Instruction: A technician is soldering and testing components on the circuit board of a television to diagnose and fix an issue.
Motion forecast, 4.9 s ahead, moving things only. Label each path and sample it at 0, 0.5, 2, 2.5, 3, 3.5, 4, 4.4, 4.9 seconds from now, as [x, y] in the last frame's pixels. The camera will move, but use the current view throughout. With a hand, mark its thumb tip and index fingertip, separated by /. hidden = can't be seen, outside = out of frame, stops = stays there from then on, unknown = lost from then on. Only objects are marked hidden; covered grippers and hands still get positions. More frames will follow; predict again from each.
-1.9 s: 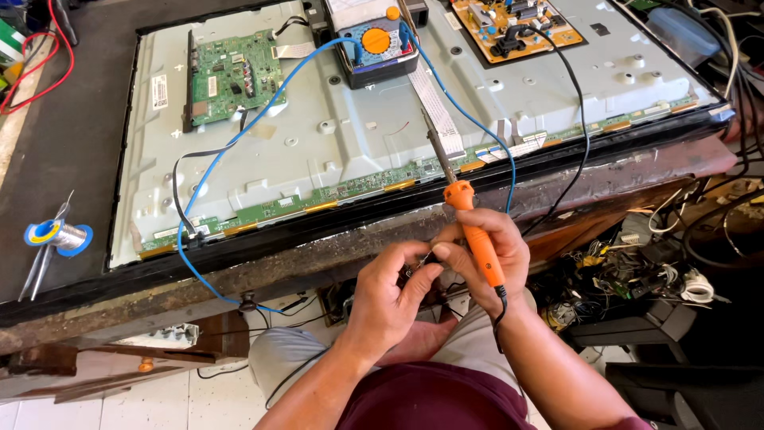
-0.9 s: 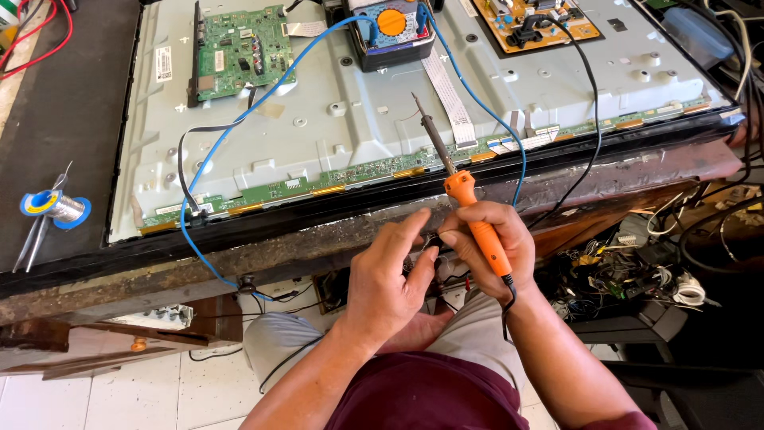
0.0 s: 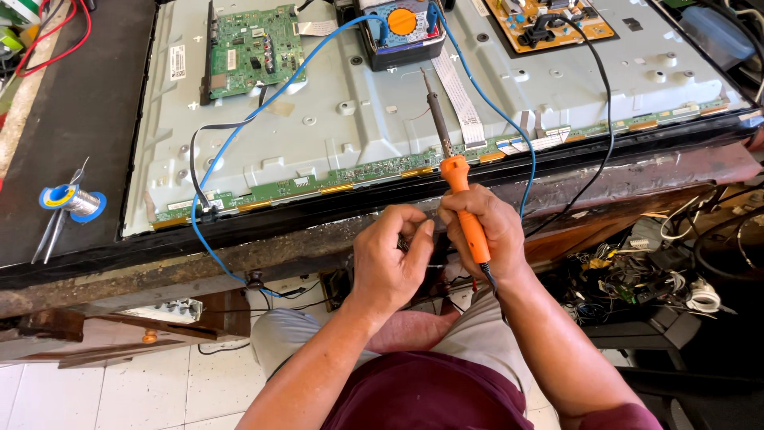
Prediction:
orange soldering iron: [457, 179] [470, 166] [505, 198] [500, 198] stops
black test wire with small bulb: [418, 247] [384, 278] [324, 224] stops
left hand: [427, 222]/[423, 220] [414, 195]/[412, 196] [396, 168]/[393, 172] stops
right hand: [442, 214]/[443, 204] [455, 204]/[460, 189] [509, 217]/[518, 198] [513, 215]/[519, 195] [508, 215]/[516, 193] [506, 215]/[514, 195] [510, 216]/[518, 194] [510, 218]/[518, 195] [513, 211]/[520, 189]

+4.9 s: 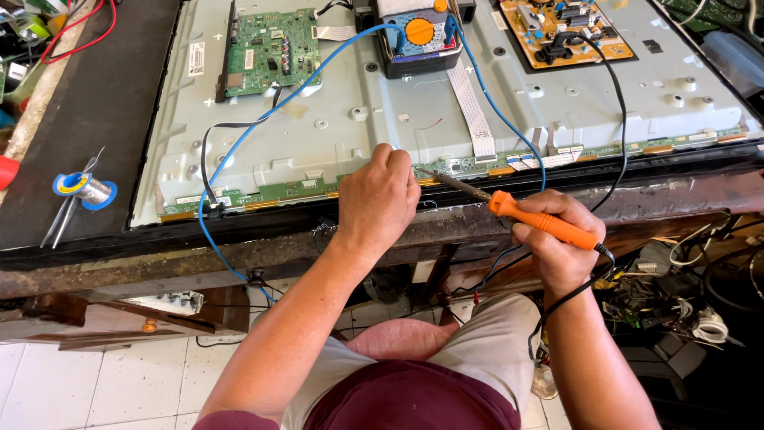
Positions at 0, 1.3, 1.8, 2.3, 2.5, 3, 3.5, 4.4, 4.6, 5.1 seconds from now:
orange soldering iron: [510, 207] [508, 209] [513, 210] [512, 209] [511, 208] [516, 209] [518, 202] [510, 193] [513, 186] [513, 182]
black test wire with small bulb: [328, 228] [328, 231] [327, 230] [327, 231] [327, 230] [322, 228] [377, 242] stops
left hand: [402, 176]/[400, 177] [402, 177]/[399, 177] [403, 176]/[400, 176] [400, 177]/[400, 176] [401, 178]/[400, 177] [403, 171]/[400, 170] [407, 160]/[404, 158] stops
right hand: [521, 227]/[529, 205] [518, 229]/[527, 209] [523, 230]/[532, 210] [521, 231]/[531, 210] [520, 233]/[532, 209] [526, 232]/[538, 210] [527, 226]/[538, 202] [521, 216]/[529, 191] [528, 207]/[534, 182] [532, 201]/[535, 177]

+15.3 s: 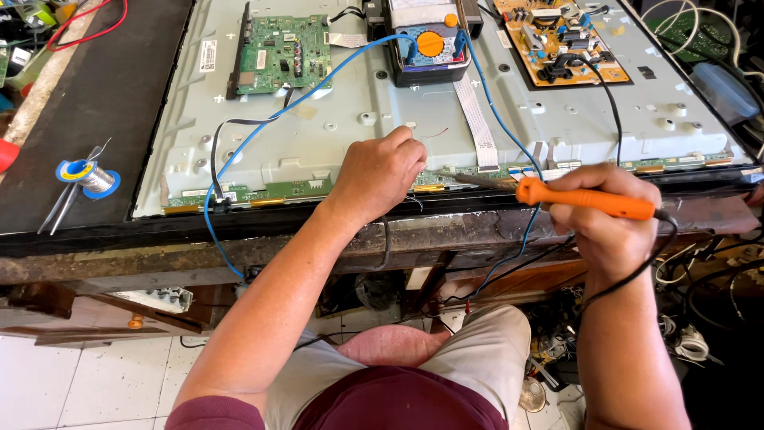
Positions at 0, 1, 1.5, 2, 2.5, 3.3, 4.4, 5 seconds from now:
orange soldering iron: [540, 192] [443, 295] [446, 295] [520, 283] [511, 229] [512, 223] [512, 208] [519, 181]
black test wire with small bulb: [387, 236] [391, 236] [389, 236] [390, 236] [392, 233] [396, 223] stops
right hand: [560, 217]/[555, 189] [446, 313]/[442, 293] [451, 315]/[448, 293] [521, 307]/[518, 288] [506, 255]/[519, 237] [514, 242]/[522, 228] [519, 229]/[527, 213] [539, 204]/[533, 174]

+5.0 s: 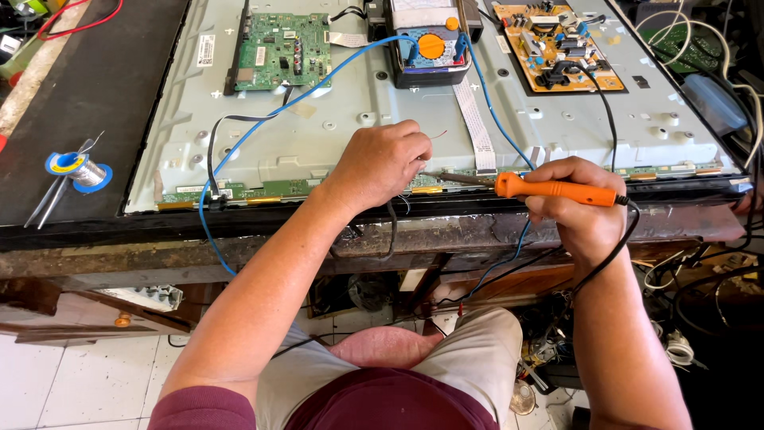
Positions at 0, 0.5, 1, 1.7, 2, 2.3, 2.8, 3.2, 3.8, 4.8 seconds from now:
orange soldering iron: [517, 185] [517, 186] [518, 183] [517, 184] [516, 185] [516, 185] [516, 187] [516, 184] [558, 225] [577, 242]
black test wire with small bulb: [394, 223] [394, 223] [394, 223] [395, 223] [395, 223] [397, 222] [395, 215] [325, 239] [211, 321] [39, 152]
left hand: [419, 159]/[419, 161] [420, 160]/[420, 162] [418, 163]/[420, 157] [419, 165]/[411, 163] [421, 164]/[412, 163] [417, 156]/[409, 164] [413, 151]/[405, 151] [358, 158]/[348, 168] [214, 231]/[208, 235] [8, 165]/[3, 145]
right hand: [536, 208]/[530, 178] [536, 202]/[532, 181] [542, 205]/[532, 175] [537, 204]/[531, 178] [533, 205]/[532, 178] [531, 203]/[531, 179] [531, 206]/[531, 179] [531, 204]/[531, 180] [560, 251]/[568, 228] [584, 260]/[601, 238]

